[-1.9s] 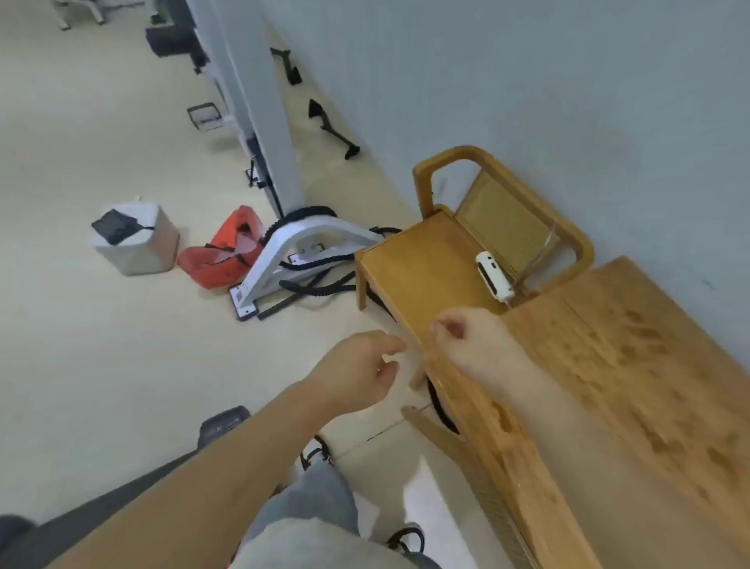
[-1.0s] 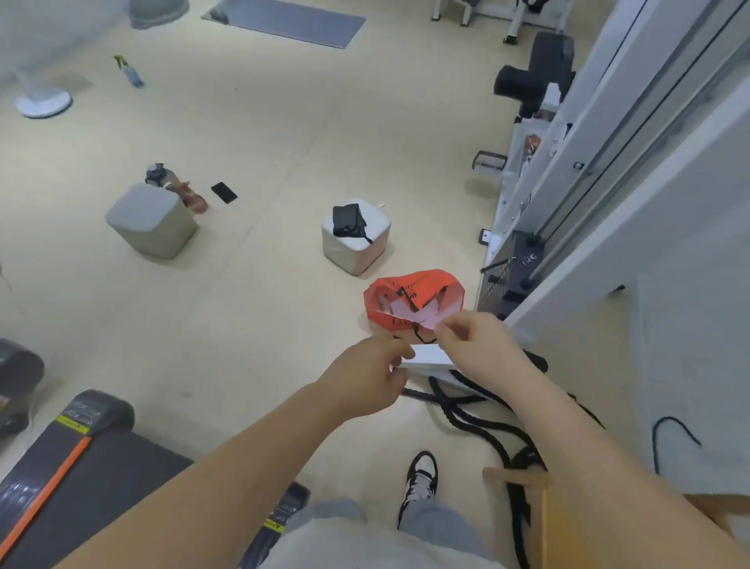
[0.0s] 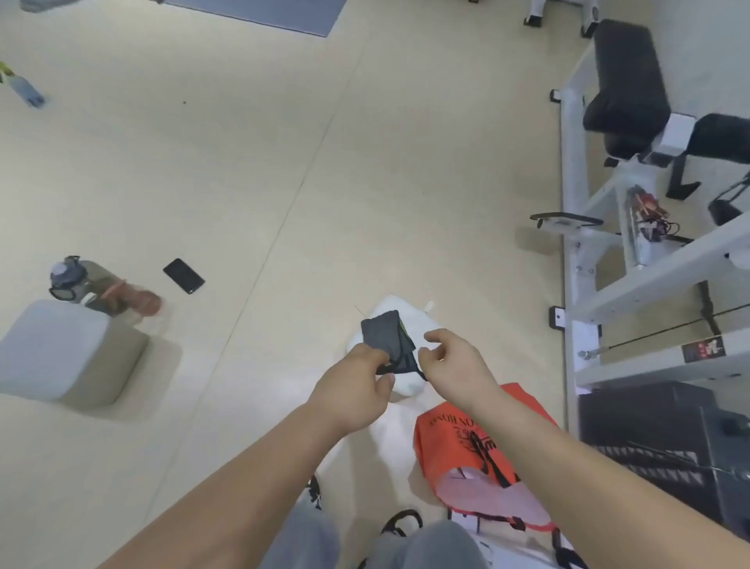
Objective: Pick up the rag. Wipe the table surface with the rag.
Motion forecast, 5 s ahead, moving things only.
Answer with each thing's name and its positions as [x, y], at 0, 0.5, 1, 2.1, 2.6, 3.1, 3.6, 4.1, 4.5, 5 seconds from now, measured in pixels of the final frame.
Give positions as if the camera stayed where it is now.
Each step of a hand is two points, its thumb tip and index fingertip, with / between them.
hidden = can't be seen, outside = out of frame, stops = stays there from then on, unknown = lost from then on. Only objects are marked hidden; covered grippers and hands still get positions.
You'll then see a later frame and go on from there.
grey and green rag: [389, 341] [385, 341] [410, 352] outside hidden hidden hidden hidden hidden hidden
left hand: [389, 372]/[388, 365] [378, 347]/[371, 340] [411, 348]/[406, 347] unknown
right hand: [425, 350]/[421, 343] [399, 343]/[400, 345] [419, 344]/[412, 351] unknown

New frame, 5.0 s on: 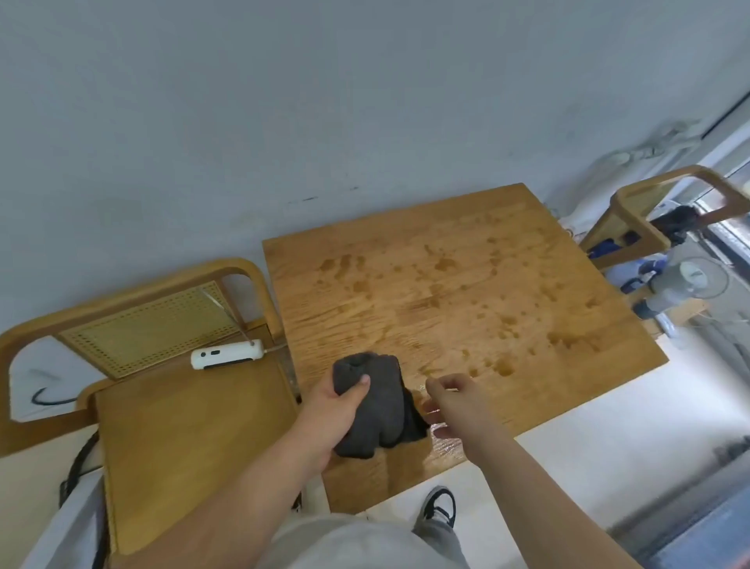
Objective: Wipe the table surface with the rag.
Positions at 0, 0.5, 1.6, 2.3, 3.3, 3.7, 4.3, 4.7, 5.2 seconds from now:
grey and green rag: [376, 406] [355, 423] [377, 404] [440, 429] [415, 362] [439, 345] [407, 412] [369, 425] [409, 398]
left hand: [371, 370]/[364, 360] [378, 479]/[377, 426] [385, 442]/[392, 402] [457, 473]/[456, 437] [429, 382]/[427, 356] [451, 360]/[451, 334] [422, 442]/[423, 407] [395, 444]/[384, 410] [416, 414]/[394, 378]
right hand: [427, 378]/[430, 389] [454, 454]/[463, 422] [490, 437]/[501, 427] [499, 431]/[499, 418] [507, 431]/[495, 398] [499, 433]/[496, 395] [506, 431]/[500, 423] [442, 390]/[442, 390] [434, 399]/[428, 389]

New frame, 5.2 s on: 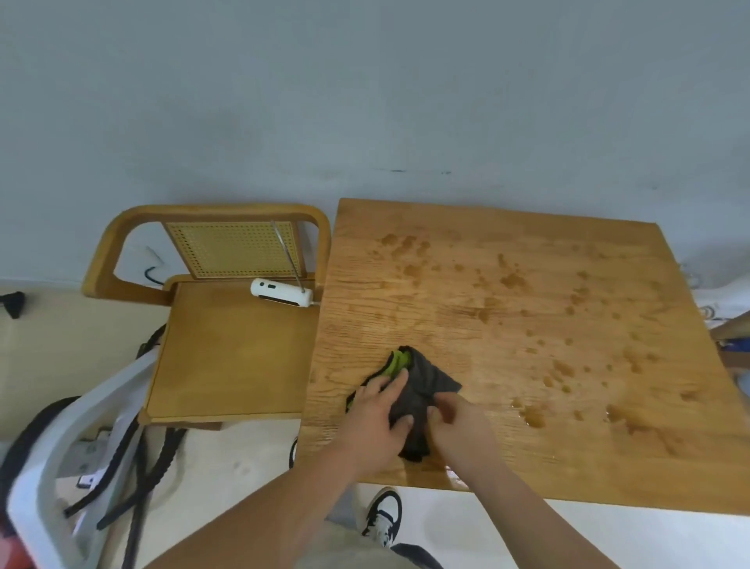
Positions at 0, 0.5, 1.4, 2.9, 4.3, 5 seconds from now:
grey and green rag: [408, 393] [393, 356] [378, 315] [373, 297] [403, 222] [376, 220]
left hand: [408, 412]/[402, 368] [334, 367]/[342, 339] [301, 323]/[332, 298] [332, 294]/[346, 247] stops
right hand: [432, 406]/[432, 394] [375, 374]/[383, 338] [355, 324]/[368, 307] [352, 312]/[362, 293] [386, 232]/[394, 215] [356, 230]/[367, 214]

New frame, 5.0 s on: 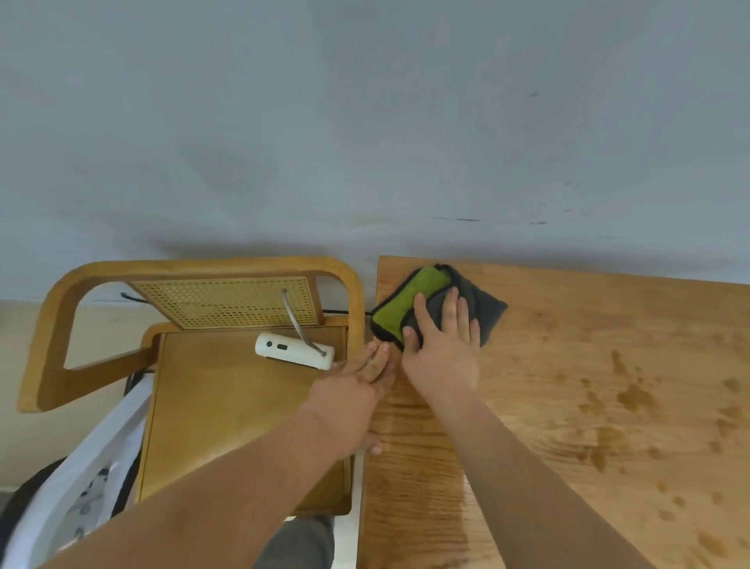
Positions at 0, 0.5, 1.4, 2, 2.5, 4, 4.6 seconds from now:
grey and green rag: [439, 307] [416, 305] [476, 319] [447, 350] [496, 303] [454, 568] outside
left hand: [385, 439]/[397, 353] [379, 437]/[392, 352] [382, 436]/[396, 354] [381, 436]/[395, 356] [383, 435]/[396, 352] [447, 541]/[480, 481] outside
right hand: [411, 326]/[423, 293] [396, 330]/[398, 296] [449, 342]/[461, 308] [424, 385]/[428, 341] [457, 326]/[476, 296] outside/[433, 564] outside

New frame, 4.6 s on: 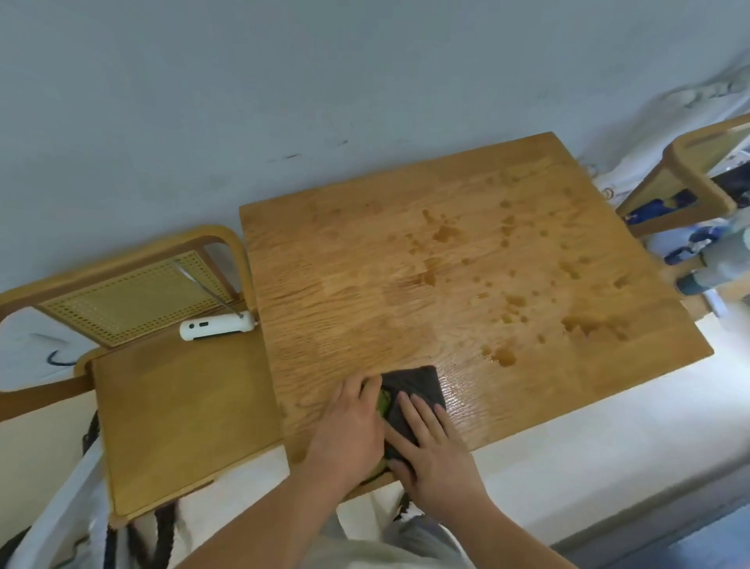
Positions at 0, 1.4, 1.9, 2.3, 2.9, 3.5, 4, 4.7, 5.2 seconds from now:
grey and green rag: [408, 405] [434, 372] [495, 386] [515, 375] [471, 356] [553, 368] [547, 343] [596, 350] [585, 298]
left hand: [379, 408]/[379, 370] [463, 398]/[432, 351] [517, 420]/[493, 385] [541, 401]/[516, 366] [495, 373]/[464, 348] [575, 395]/[550, 362] [565, 364]/[538, 335] [604, 365]/[598, 337] [598, 315]/[583, 289]
right hand: [392, 461]/[382, 423] [561, 393]/[544, 357] [586, 416]/[547, 368] [583, 409]/[545, 376] [582, 402]/[551, 369] [636, 354]/[670, 304] [633, 351]/[669, 300] stops

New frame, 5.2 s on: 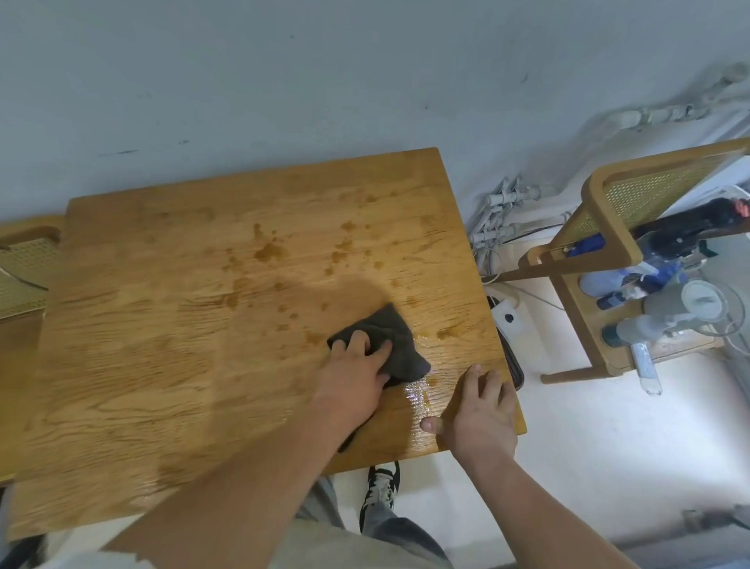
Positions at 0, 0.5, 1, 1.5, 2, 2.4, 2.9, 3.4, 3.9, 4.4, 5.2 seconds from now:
grey and green rag: [381, 347] [423, 362] [405, 394] [336, 399] [282, 333] [299, 348] [354, 336] [437, 320] [481, 340] [452, 344] [390, 313]
left hand: [386, 369]/[386, 335] [432, 392]/[430, 354] [409, 426]/[416, 389] [323, 415]/[343, 387] [272, 361]/[284, 335] [288, 373]/[301, 346] [357, 364]/[360, 333] [446, 347]/[450, 313] [488, 366]/[496, 337] [449, 367]/[458, 343] [390, 340]/[398, 317]
right hand: [422, 412]/[483, 363] [431, 414]/[484, 364] [448, 417]/[484, 361] [388, 404]/[434, 358] [334, 406]/[358, 340] [337, 405]/[359, 342] [440, 395]/[475, 351] [480, 379]/[487, 361] [533, 380]/[519, 379] [500, 390]/[498, 364] [425, 338]/[435, 260]

